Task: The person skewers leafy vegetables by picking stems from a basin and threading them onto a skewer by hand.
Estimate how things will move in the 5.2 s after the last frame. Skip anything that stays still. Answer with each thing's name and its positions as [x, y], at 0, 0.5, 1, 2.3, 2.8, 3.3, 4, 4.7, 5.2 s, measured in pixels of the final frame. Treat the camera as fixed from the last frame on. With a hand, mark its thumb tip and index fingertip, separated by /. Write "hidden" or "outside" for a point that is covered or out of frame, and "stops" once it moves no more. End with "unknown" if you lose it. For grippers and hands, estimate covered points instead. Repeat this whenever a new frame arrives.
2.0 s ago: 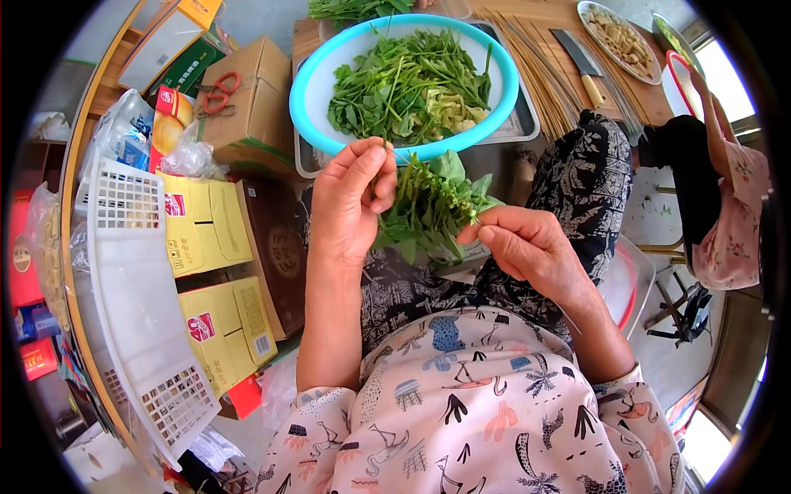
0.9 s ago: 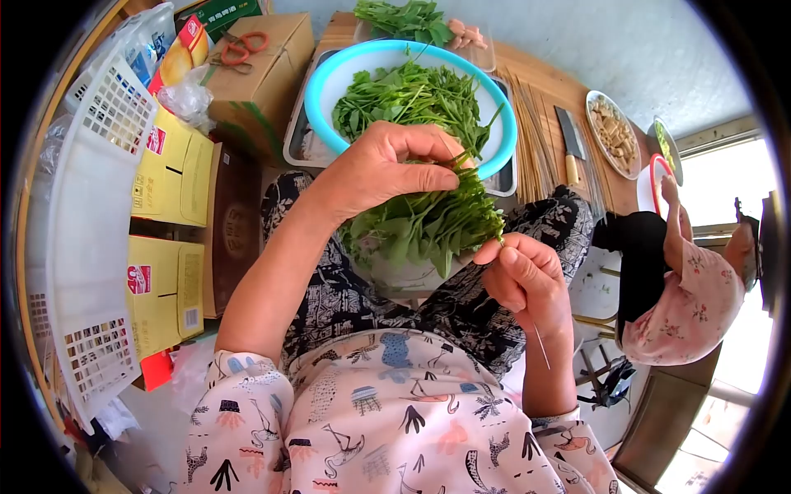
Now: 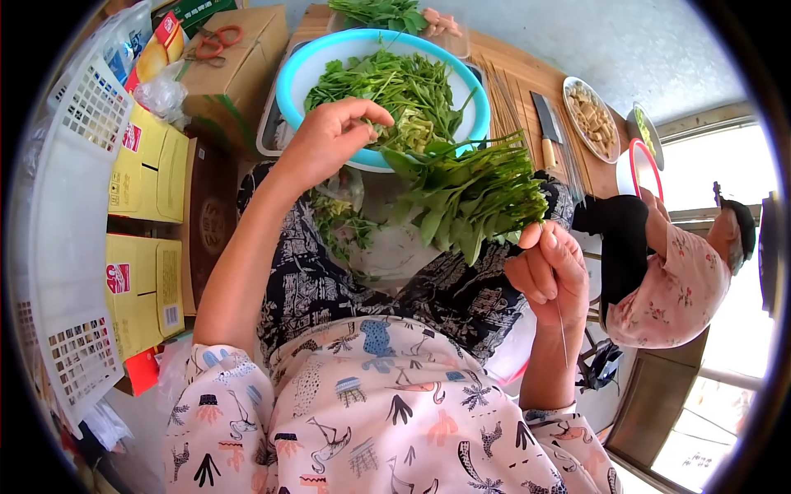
metal skewer with leafy greens: [482, 195] [456, 210] [447, 229] [462, 213] [452, 216] [456, 216] [462, 217] [488, 205] [469, 199]
long leafy green stem: hidden hidden hidden hidden hidden hidden [354, 31] [363, 116] [420, 145]
left hand: [378, 136]/[393, 126] [469, 167]/[476, 163] [441, 196]/[452, 188] [357, 32]/[356, 33] [355, 45]/[353, 38] [418, 107]/[417, 104] [337, 9]/[344, 7] [371, 44]/[377, 29] [437, 118]/[440, 110]
right hand: [554, 233]/[527, 239] [532, 242]/[503, 255] [509, 257]/[485, 270] [502, 246]/[484, 254] [496, 248]/[476, 256] unknown

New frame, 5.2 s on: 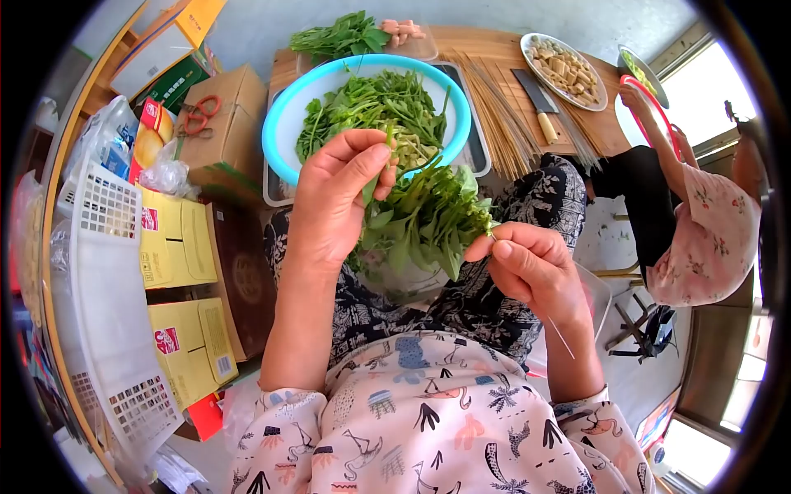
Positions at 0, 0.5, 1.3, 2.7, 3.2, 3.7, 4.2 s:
metal skewer with leafy greens: [436, 215] [417, 218] [418, 222] hidden [406, 230] [447, 208] [463, 217]
long leafy green stem: [374, 179] [363, 180] [365, 184] [368, 176] [392, 191] hidden hidden
left hand: [381, 149]/[384, 138] [366, 150]/[374, 139] [371, 155]/[379, 144] [366, 171]/[370, 162] [391, 191]/[394, 166] [355, 210]/[358, 184] [319, 178]/[323, 168]
right hand: [500, 243]/[473, 256] [479, 242]/[455, 257] [480, 246]/[456, 260] unknown

